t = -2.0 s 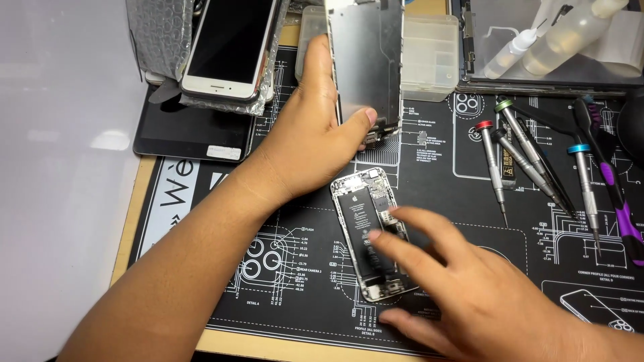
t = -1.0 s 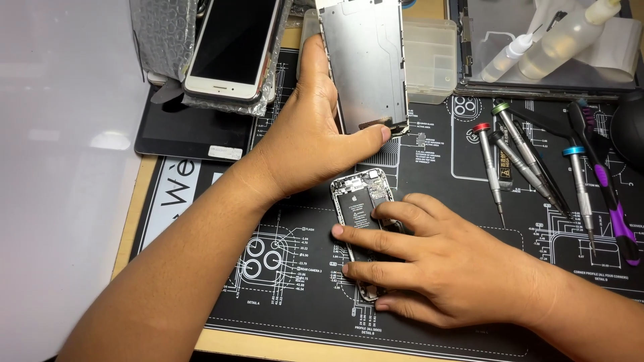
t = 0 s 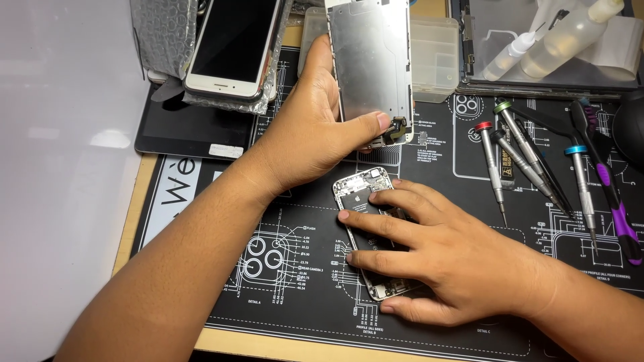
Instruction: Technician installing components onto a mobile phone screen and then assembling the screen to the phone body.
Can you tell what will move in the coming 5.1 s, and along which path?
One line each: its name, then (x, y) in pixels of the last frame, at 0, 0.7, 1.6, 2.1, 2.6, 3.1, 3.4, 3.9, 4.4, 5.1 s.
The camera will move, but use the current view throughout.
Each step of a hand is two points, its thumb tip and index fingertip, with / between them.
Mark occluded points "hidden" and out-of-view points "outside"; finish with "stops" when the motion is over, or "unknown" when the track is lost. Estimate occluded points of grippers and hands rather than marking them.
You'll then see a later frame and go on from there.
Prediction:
white phone screen assembly with metal backplate: (369, 65) (337, 37) (410, 103) (406, 102) (399, 97) (398, 95) (388, 83) (367, 61) (359, 61) (342, 51)
open phone body with battery: (376, 233) (375, 233) (397, 241) stops
left hand: (390, 114)/(373, 42) (365, 78)/(317, 12) (411, 157)/(402, 85) (410, 155)/(399, 83) (406, 151)/(395, 83) (408, 147)/(394, 80) (405, 131)/(388, 73) (351, 89)/(342, 25) (350, 91)/(320, 38) (344, 105)/(310, 31)
right hand: (381, 305)/(352, 263) (355, 254)/(387, 142) (432, 194)/(429, 176) (429, 189)/(422, 164) (432, 190)/(424, 165) (429, 190)/(421, 175) (429, 188)/(422, 163) (425, 192)/(422, 177) (420, 195)/(416, 182) (422, 193)/(417, 182)

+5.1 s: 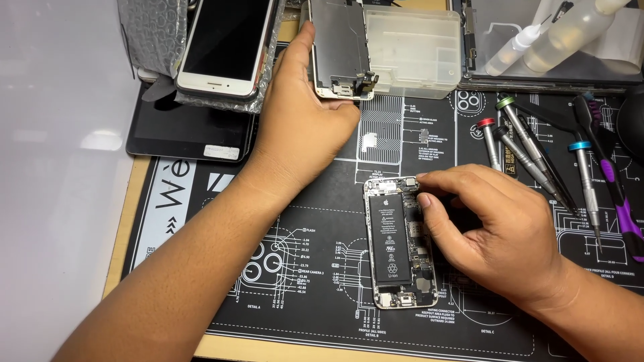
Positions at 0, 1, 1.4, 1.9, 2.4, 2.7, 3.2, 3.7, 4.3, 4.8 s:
open phone body with battery: (399, 242) (399, 242) (399, 242) (399, 242) (408, 250) stops
silver screwdriver with red cap: (495, 165) (495, 165) (495, 165) (487, 166) (471, 184) (454, 180) (450, 181) (440, 191) (432, 187) (436, 185)
left hand: (344, 103)/(307, 26) (357, 102)/(312, 38) (356, 144)/(346, 144) (342, 189)/(353, 191) (369, 215)/(369, 194) (372, 210)/(376, 196) (376, 213)/(375, 195) (375, 213)/(377, 195) (373, 212)/(376, 194) (376, 213)/(370, 195)
right hand: (425, 193)/(420, 182) (477, 152)/(480, 154) (522, 142)/(530, 161) (486, 163)/(499, 162) (455, 205)/(491, 174) (439, 199)/(493, 154) (438, 198)/(491, 160) (424, 208)/(465, 181) (430, 208)/(465, 170) (440, 199)/(475, 168)

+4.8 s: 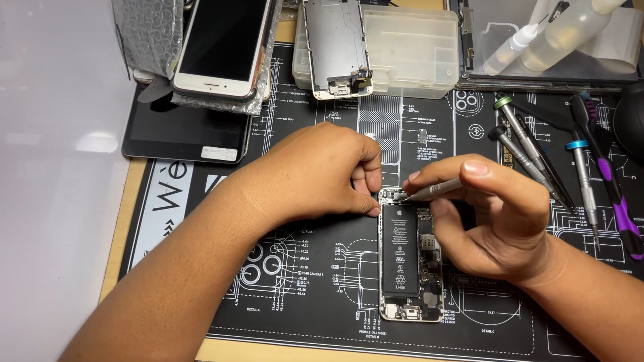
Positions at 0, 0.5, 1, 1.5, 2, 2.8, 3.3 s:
silver screwdriver with red cap: (438, 188) (444, 183) (454, 179) (431, 189) (427, 190) (424, 188) (421, 191)
left hand: (375, 214)/(369, 196) (372, 213)/(370, 199) (362, 200)/(372, 199) (370, 209)/(372, 196) stops
right hand: (440, 201)/(476, 171) (427, 203)/(483, 162) (436, 192)/(503, 151) (421, 203)/(474, 168) (410, 207)/(457, 173) (407, 204)/(453, 173) (398, 215)/(454, 175)

